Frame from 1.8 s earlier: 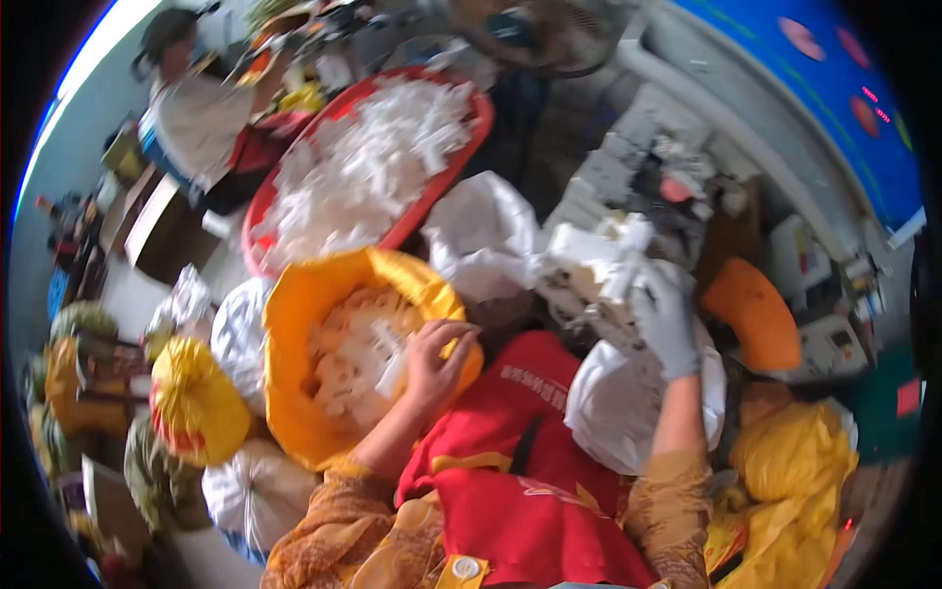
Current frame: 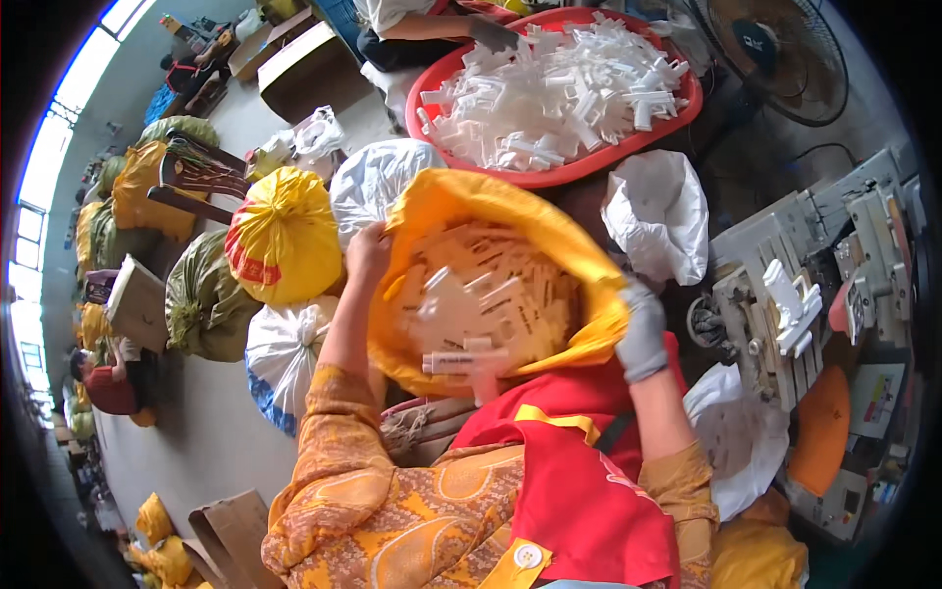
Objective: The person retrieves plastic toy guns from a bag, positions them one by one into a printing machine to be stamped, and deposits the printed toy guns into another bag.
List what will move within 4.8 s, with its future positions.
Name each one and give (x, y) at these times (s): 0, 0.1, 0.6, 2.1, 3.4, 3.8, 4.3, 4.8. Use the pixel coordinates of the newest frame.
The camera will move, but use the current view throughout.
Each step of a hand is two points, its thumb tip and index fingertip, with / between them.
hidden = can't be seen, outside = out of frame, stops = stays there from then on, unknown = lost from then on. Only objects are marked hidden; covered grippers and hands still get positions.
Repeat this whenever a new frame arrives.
white plastic toy gun: (792, 306) (792, 306) (792, 306) (792, 306) (792, 306) (792, 306) (792, 306) (804, 268)
white plastic toy gun: hidden hidden hidden hidden hidden hidden (697, 470) (828, 383)
open yellow sack: (493, 287) (506, 285) stops
left hand: (388, 231)/(387, 229) (405, 218)/(404, 214) (473, 380)/(470, 346) (561, 339)/(558, 325) (680, 408)/(719, 383) (682, 400)/(714, 370) (711, 373)/(719, 361) (793, 225)/(779, 225)
right hand: (612, 302)/(599, 293) (649, 284)/(638, 268) (602, 386)/(596, 363) (764, 466)/(767, 455) (715, 424)/(713, 409) (694, 433)/(692, 418) (693, 473)/(702, 463) (804, 425)/(827, 402)

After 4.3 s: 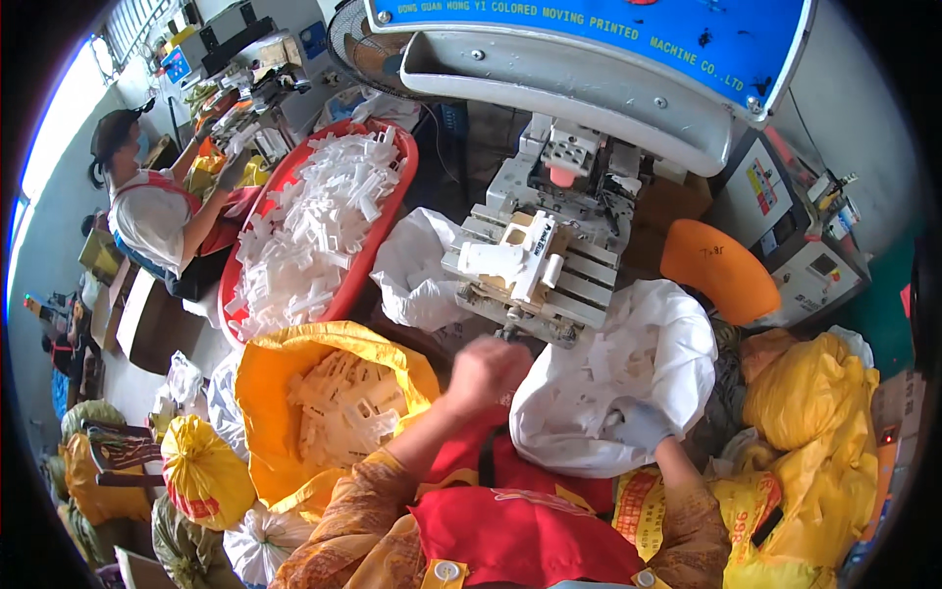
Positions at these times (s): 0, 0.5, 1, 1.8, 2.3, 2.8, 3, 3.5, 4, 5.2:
white plastic toy gun: (512, 259) (483, 226) (344, 395) hidden hidden hidden hidden hidden hidden hidden
white plastic toy gun: (612, 423) (610, 270) (512, 260) (512, 260) (512, 260) (512, 260) (526, 255) (325, 365) hidden hidden
white plastic toy gun: hidden hidden hidden hidden hidden (655, 365) (679, 309) (513, 260) stops
left hand: (516, 361)/(514, 346) (449, 207)/(447, 217) (302, 375)/(303, 376) (397, 391)/(397, 389) (423, 380)/(421, 378) (456, 284)/(451, 265) (514, 236)/(498, 241) (299, 364)/(300, 368) (356, 385)/(359, 380) (548, 442)/(549, 436)
right hand: (611, 428)/(615, 412) (625, 321)/(633, 280) (581, 311)/(570, 295) (593, 353)/(595, 348) (626, 385)/(618, 365) (681, 379)/(673, 359) (696, 348)/(686, 320) (548, 285)/(538, 245) (582, 380)/(587, 368) (623, 421)/(631, 409)

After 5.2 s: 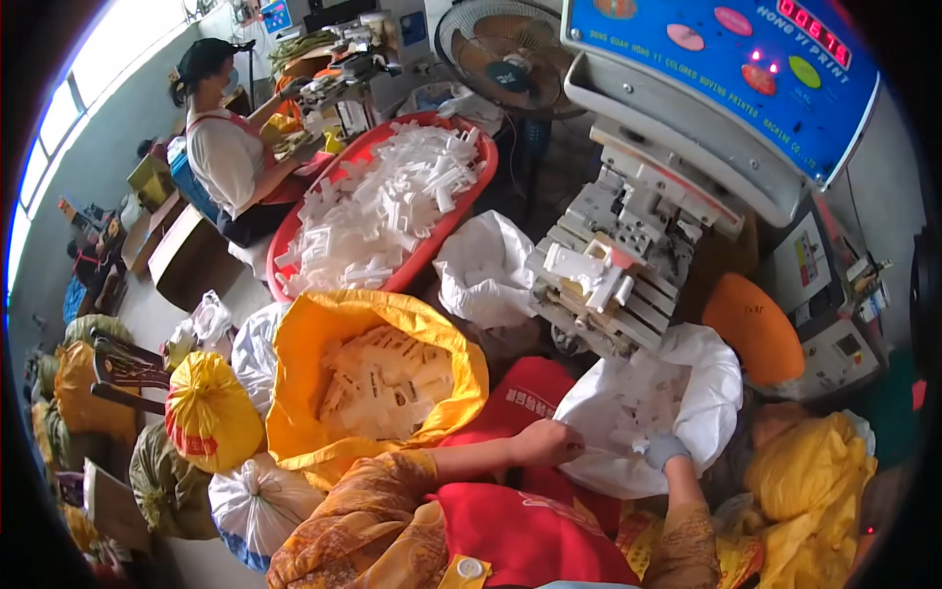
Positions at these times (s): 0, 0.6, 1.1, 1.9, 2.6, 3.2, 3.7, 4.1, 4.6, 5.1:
white plastic toy gun: (589, 272) (589, 272) (581, 232) hidden hidden hidden hidden hidden hidden hidden
white plastic toy gun: hidden hidden (675, 293) (592, 272) (592, 272) (592, 272) (592, 272) (592, 272) (592, 272) (603, 273)
white plastic toy gun: hidden hidden hidden hidden hidden hidden hidden (647, 400) (589, 431) (681, 334)
open yellow sack: (374, 383) (374, 383) (374, 383) (374, 383) (358, 395) (368, 380) (379, 375) (370, 387) stops
left hand: (577, 453)/(578, 448) (542, 333)/(545, 320) (551, 215)/(542, 221) (357, 401)/(347, 390) (405, 485)/(402, 482) (439, 440)/(422, 394) (431, 449)/(422, 434) (602, 422)/(604, 425) (577, 458)/(599, 443) (583, 243)/(572, 249)
right hand: (642, 452)/(651, 443) (670, 446)/(671, 425) (679, 337)/(692, 302) (501, 388)/(506, 330) (456, 387)/(452, 387) (614, 462)/(612, 458) (655, 411)/(660, 408) (667, 416)/(673, 405) (619, 460)/(620, 423) (694, 366)/(692, 343)

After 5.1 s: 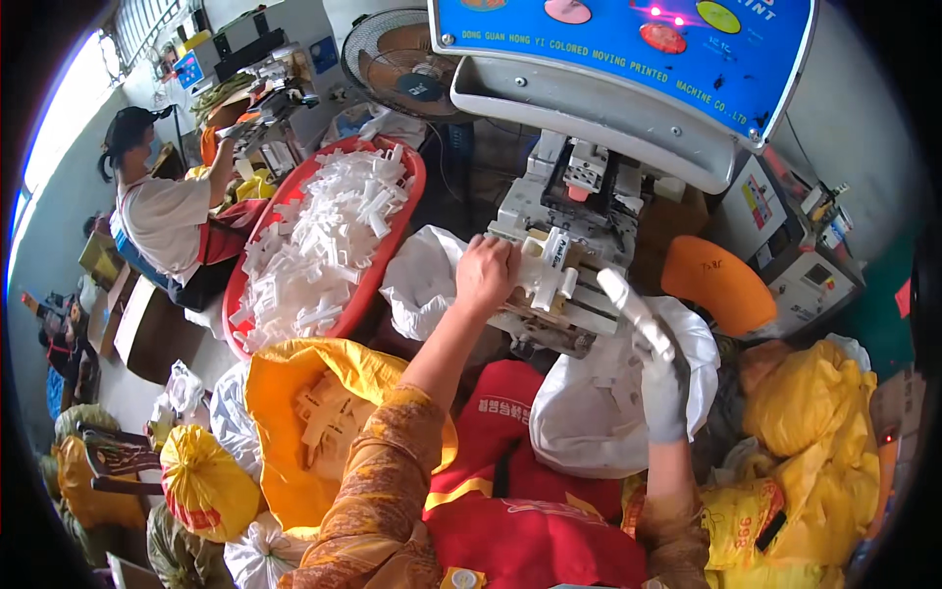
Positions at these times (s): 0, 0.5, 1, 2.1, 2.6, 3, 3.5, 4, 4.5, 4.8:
white plastic toy gun: (542, 271) (328, 364) hidden hidden hidden hidden hidden hidden hidden hidden
white plastic toy gun: (636, 314) (531, 274) (528, 273) (528, 273) (539, 270) (372, 307) hidden hidden hidden hidden
white plastic toy gun: hidden hidden hidden (563, 403) (648, 295) (529, 271) stops
white plastic toy gun: hidden hidden hidden hidden hidden hidden hidden hidden (588, 391) (545, 422)
left hand: (516, 245)/(506, 254) (286, 363)/(301, 371) (361, 376)/(363, 373) (552, 409)/(558, 389) (516, 248)/(509, 254) (325, 308)/(339, 311) (290, 396)/(296, 395) (516, 423)/(516, 420) (574, 430)/(587, 393) (517, 436)/(553, 440)
right hand: (656, 344)/(650, 320) (564, 295)/(553, 264) (633, 402)/(633, 398) (574, 444)/(588, 408) (658, 340)/(661, 314) (562, 293)/(559, 265) (617, 380)/(611, 378) (642, 377)/(647, 376) (613, 419)/(620, 383) (579, 454)/(573, 419)

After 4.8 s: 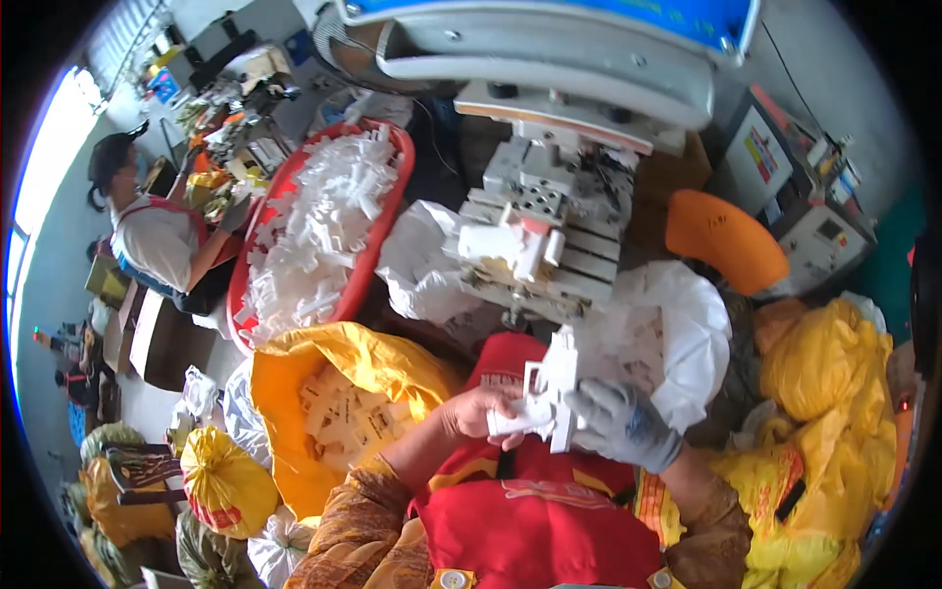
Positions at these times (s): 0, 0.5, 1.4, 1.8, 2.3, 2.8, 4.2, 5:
white plastic toy gun: (542, 398) (645, 274) (510, 243) (510, 243) (510, 243) (510, 243) (510, 243) hidden
white plastic toy gun: hidden hidden hidden hidden (596, 389) (551, 366) (512, 240) (512, 240)
left hand: (510, 414)/(550, 417) (505, 214)/(495, 224) (289, 378)/(300, 379) (388, 374)/(397, 379) (589, 388)/(596, 387) (532, 371)/(549, 366) (269, 392)/(272, 392) (474, 378)/(479, 376)
right hand: (580, 431)/(570, 394) (664, 323)/(672, 283) (627, 331)/(624, 328) (617, 342)/(620, 331) (595, 437)/(603, 409) (581, 409)/(589, 372) (579, 273)/(570, 259) (654, 332)/(647, 308)

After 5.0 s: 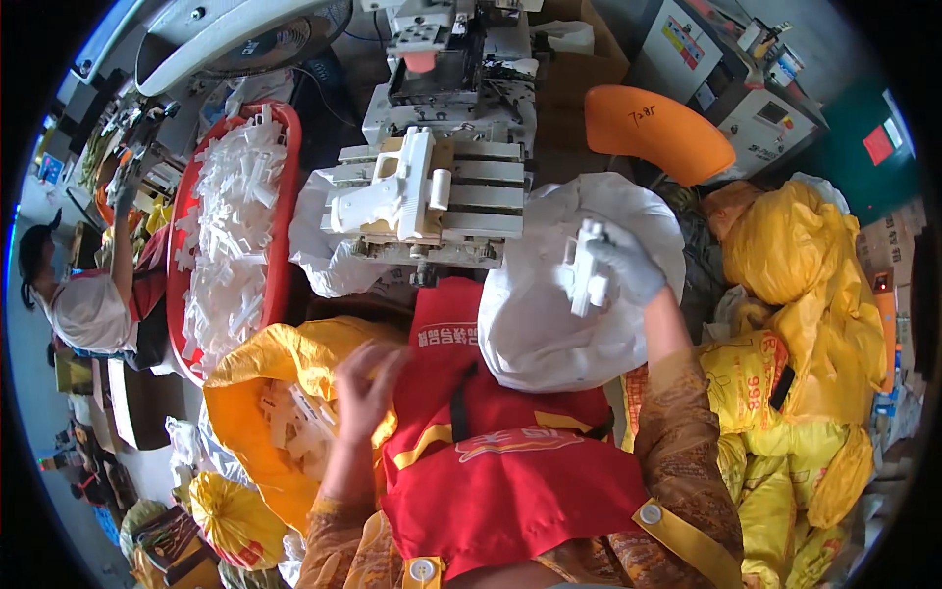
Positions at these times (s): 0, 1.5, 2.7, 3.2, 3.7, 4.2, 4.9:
white plastic toy gun: (586, 268) (512, 410) (394, 199) (394, 199) (394, 199) (394, 199) (343, 200)
left hand: (398, 356)/(403, 352) (368, 192)/(361, 188) (288, 386)/(288, 383) (321, 374)/(322, 372) (347, 353)/(347, 348) (343, 299)/(346, 296) (297, 202)/(295, 222)
right hand: (592, 250)/(579, 224) (550, 426)/(532, 394) (556, 253)/(555, 243) (572, 267)/(568, 253) (539, 338)/(548, 316) (550, 314)/(555, 301) (624, 282)/(618, 257)

